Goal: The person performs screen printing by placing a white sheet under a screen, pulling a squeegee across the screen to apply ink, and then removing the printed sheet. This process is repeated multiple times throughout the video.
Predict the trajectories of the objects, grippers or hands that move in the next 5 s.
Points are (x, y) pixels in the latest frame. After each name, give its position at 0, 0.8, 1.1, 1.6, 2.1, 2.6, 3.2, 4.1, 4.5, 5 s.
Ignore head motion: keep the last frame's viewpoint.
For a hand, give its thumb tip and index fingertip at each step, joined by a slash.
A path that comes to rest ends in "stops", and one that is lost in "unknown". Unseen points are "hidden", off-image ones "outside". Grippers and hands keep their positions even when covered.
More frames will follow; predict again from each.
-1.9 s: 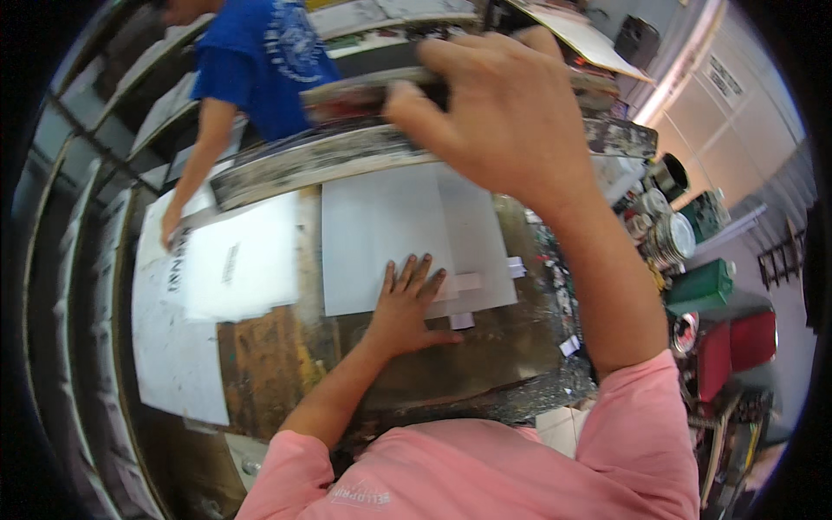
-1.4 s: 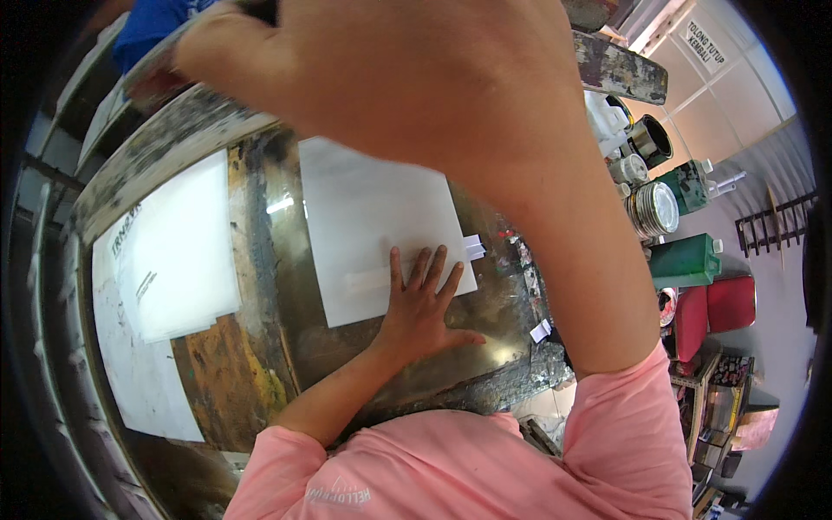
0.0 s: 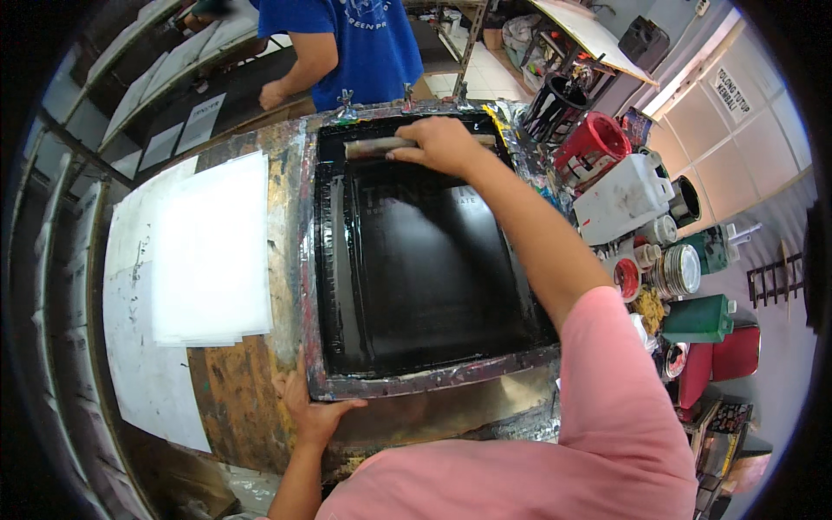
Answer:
wooden squeegee: (420, 146) (509, 171) (490, 36) (484, 89) (504, 176) (532, 99) (504, 163) (421, 180) (426, 183) (482, 304)
screen printing frame: (422, 253) (453, 211) (447, 125) (421, 175) (430, 200) (479, 164) (457, 211) (424, 248) (423, 244) (442, 250)
translucent white sheet: hidden (461, 361) (432, 261) (360, 293) (177, 316) (177, 316) (177, 316) hidden hidden hidden
translucent white sheet: (212, 250) (212, 250) (212, 250) (212, 250) (305, 259) (416, 270) (441, 298) stops
left hand: (368, 406)/(302, 348) (246, 280)/(207, 236) (349, 174)/(342, 163) (234, 252)/(238, 255) (248, 326)/(212, 288) (493, 386)/(477, 309) (394, 339)/(328, 277) (367, 403)/(307, 349) (365, 398)/(300, 344) (308, 368)/(247, 305)
right hand: (390, 164)/(405, 150) (411, 200)/(478, 165) (418, 78)/(484, 62) (437, 93)/(490, 42) (433, 172)/(494, 133) (391, 86)/(498, 131) (401, 163)/(464, 93) (392, 195)/(408, 178) (396, 200)/(411, 182) (429, 329)/(457, 296)

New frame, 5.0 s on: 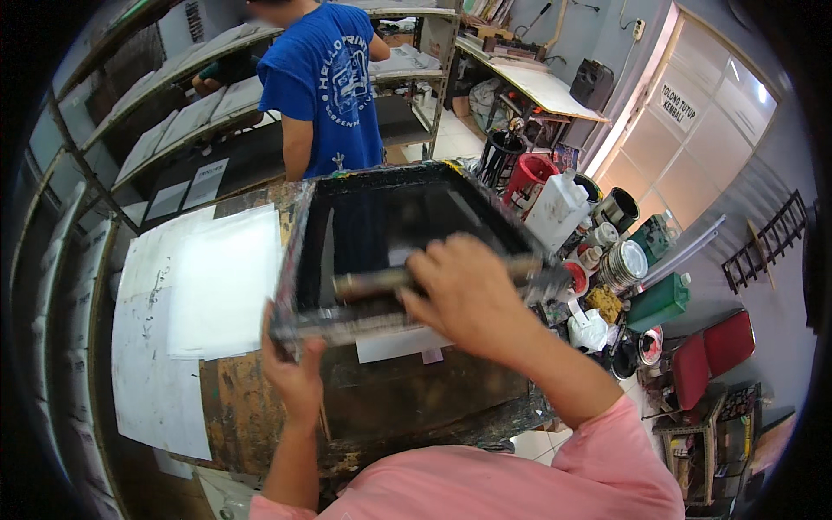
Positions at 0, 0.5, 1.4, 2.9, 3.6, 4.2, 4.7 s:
wooden squeegee: (435, 276) (418, 120) (428, 167) (435, 311) (407, 236) (438, 355) (400, 224)
screen printing frame: (410, 253) (393, 168) (399, 201) (400, 265) (404, 270) stops
translucent white sheet: (400, 344) (408, 288) (217, 330) hidden hidden hidden hidden
left hand: (316, 339)/(268, 303) (339, 228)/(336, 216) (202, 332)/(177, 315) (356, 372)/(300, 328) (370, 401)/(307, 350) (365, 396)/(313, 352) (363, 412)/(308, 364)
right hand: (402, 296)/(418, 272) (375, 127)/(411, 124) (394, 173)/(418, 158) (419, 323)/(409, 303) (390, 252)/(390, 233) (419, 373)/(415, 349) (379, 235)/(384, 220)

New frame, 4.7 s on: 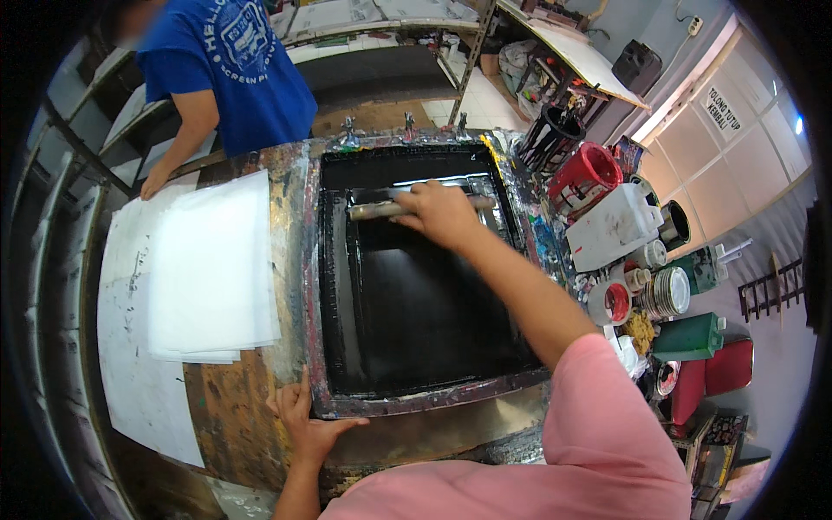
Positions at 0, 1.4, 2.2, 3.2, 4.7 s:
wooden squeegee: (422, 207) (516, 102) (517, 176) (567, 160) (420, 176)
screen printing frame: (422, 270) (451, 173) (442, 212) (491, 194) (421, 271)
translucent white sheet: hidden (421, 285) (222, 299) hidden hidden
translucent white sheet: (212, 269) (212, 269) hidden (435, 302) hidden
left hand: (364, 427)/(303, 372) (344, 203)/(338, 191) (154, 330)/(140, 333) (499, 414)/(491, 339) (367, 426)/(302, 366)
right hand: (396, 219)/(402, 200) (429, 84)/(496, 83) (449, 187)/(495, 161) (438, 65)/(516, 179) (391, 194)/(407, 181)

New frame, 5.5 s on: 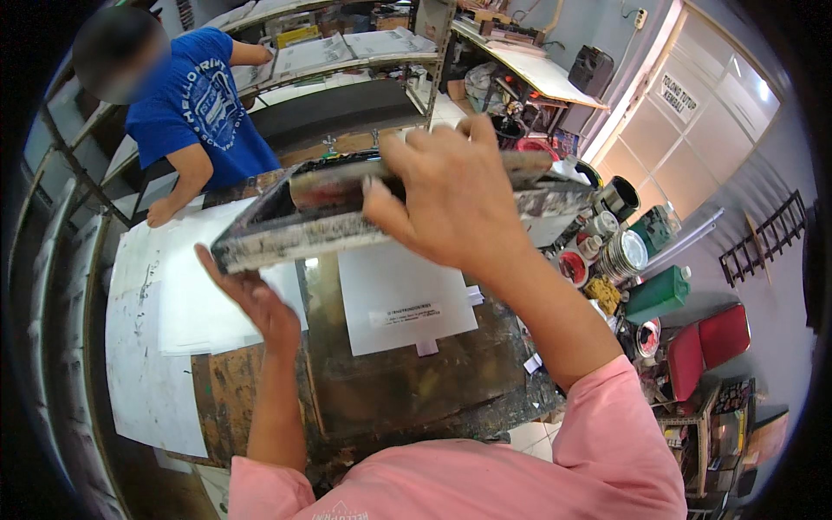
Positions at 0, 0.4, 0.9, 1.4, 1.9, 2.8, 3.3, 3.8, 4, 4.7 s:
wooden squeegee: (422, 174) (409, 105) (413, 139) (416, 146) (421, 128) (429, 349) (389, 207) (410, 260) (429, 319) (409, 102)
screen printing frame: (403, 211) (393, 164) (389, 186) (395, 182) (402, 176) (397, 260) (397, 260) (397, 260) (399, 255) (388, 163)
translucent white sheet: (406, 289) (402, 277) (309, 298) (185, 298) (185, 298) (185, 298) hidden hidden hidden hidden
translucent white sheet: (221, 305) (221, 305) (221, 305) (267, 281) (405, 285) hidden hidden hidden hidden (402, 281)
left hand: (262, 274)/(225, 251) (329, 213)/(328, 200) (212, 306)/(216, 310) (335, 362)/(304, 305) (478, 379)/(456, 315) (354, 388)/(305, 347) (356, 402)/(303, 357) (354, 390)/(297, 346) (354, 378)/(297, 337) (328, 215)/(324, 207)
right hand: (371, 194)/(401, 172) (355, 106)/(397, 103) (375, 139)/(403, 124) (368, 147)/(399, 130) (351, 128)/(393, 129) (405, 368)/(409, 343) (365, 221)/(376, 207) (383, 279)/(395, 259) (401, 334)/(416, 313) (359, 101)/(406, 97)

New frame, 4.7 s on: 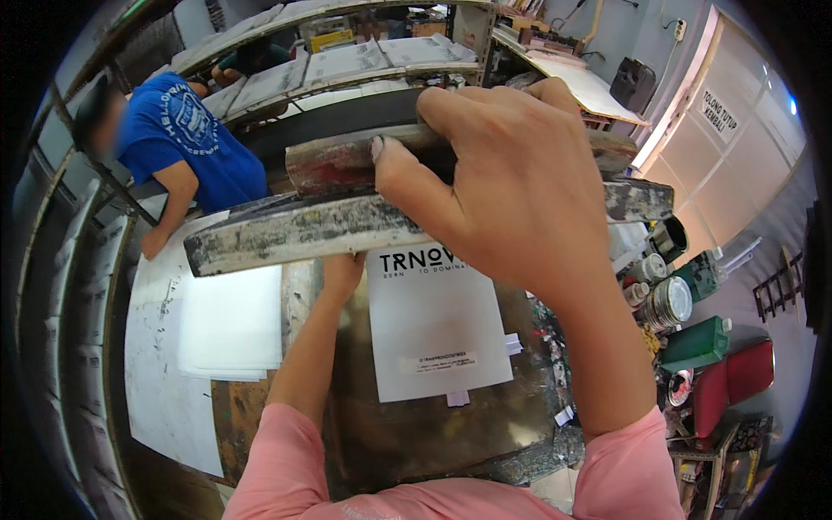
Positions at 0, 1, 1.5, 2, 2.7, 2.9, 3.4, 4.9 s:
wooden squeegee: (462, 153) (464, 196) (482, 186) (472, 179) (456, 368) (438, 273) (438, 263) (467, 184)
screen printing frame: (429, 211) (431, 216) (451, 222) (433, 207) (432, 298) (432, 298) (432, 298) (419, 238)
translucent white sheet: (437, 318) (184, 337) (184, 337) (184, 337) (184, 337) (184, 337) hidden hidden
translucent white sheet: (229, 318) (238, 313) (435, 327) (442, 319) hidden hidden hidden (322, 330)
left hand: (360, 241)/(356, 232) (306, 381)/(273, 327) (511, 419)/(491, 350) (462, 380)/(426, 326) (379, 434)/(332, 393) (381, 440)/(329, 390) (380, 433)/(324, 383) (231, 342)/(236, 345)
right hand: (394, 152)/(457, 142) (411, 207)/(454, 168) (383, 195)/(449, 179) (390, 169)/(448, 177) (436, 385)/(432, 357) (415, 291)/(420, 271) (412, 278)/(424, 260) (416, 189)/(455, 163)

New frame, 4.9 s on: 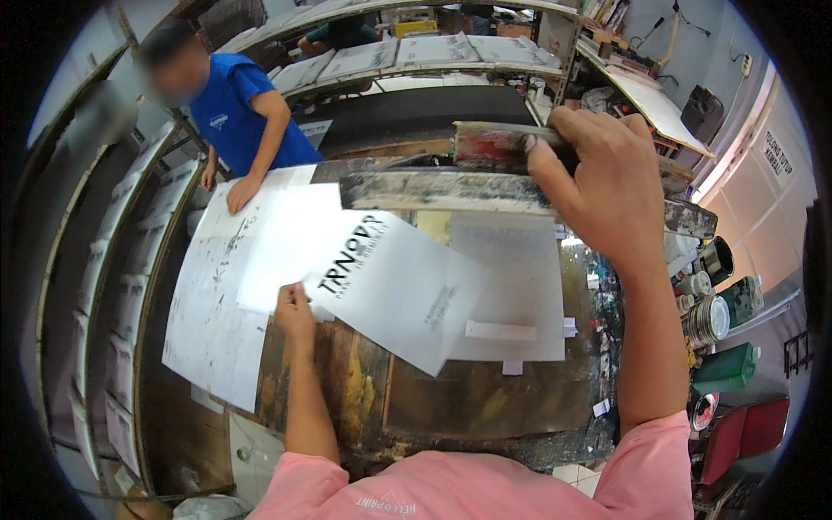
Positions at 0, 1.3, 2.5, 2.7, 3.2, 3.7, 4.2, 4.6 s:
wooden squeegee: (572, 153) (592, 157) (510, 238) (511, 196) (523, 330) (568, 162) (567, 109) (565, 151)
screen printing frame: (526, 192) (573, 191) (504, 268) (504, 268) (512, 269) (540, 202) (536, 146) (526, 189)
translucent white sheet: (286, 240) (508, 290) hidden hidden hidden (527, 290) (512, 264) (351, 301)
left hand: (297, 283)/(301, 289) (556, 398)/(554, 328) (425, 401)/(387, 346) (427, 400)/(384, 340) (432, 380)/(388, 328) (426, 212)/(415, 201) (419, 214)/(415, 212) (255, 304)/(253, 308)
right hand: (538, 148)/(563, 139) (533, 111)/(576, 170) (483, 249)/(495, 235) (482, 202)/(496, 197) (489, 333)/(508, 317) (513, 153)/(546, 146) (512, 106)/(546, 101) (523, 150)/(547, 124)

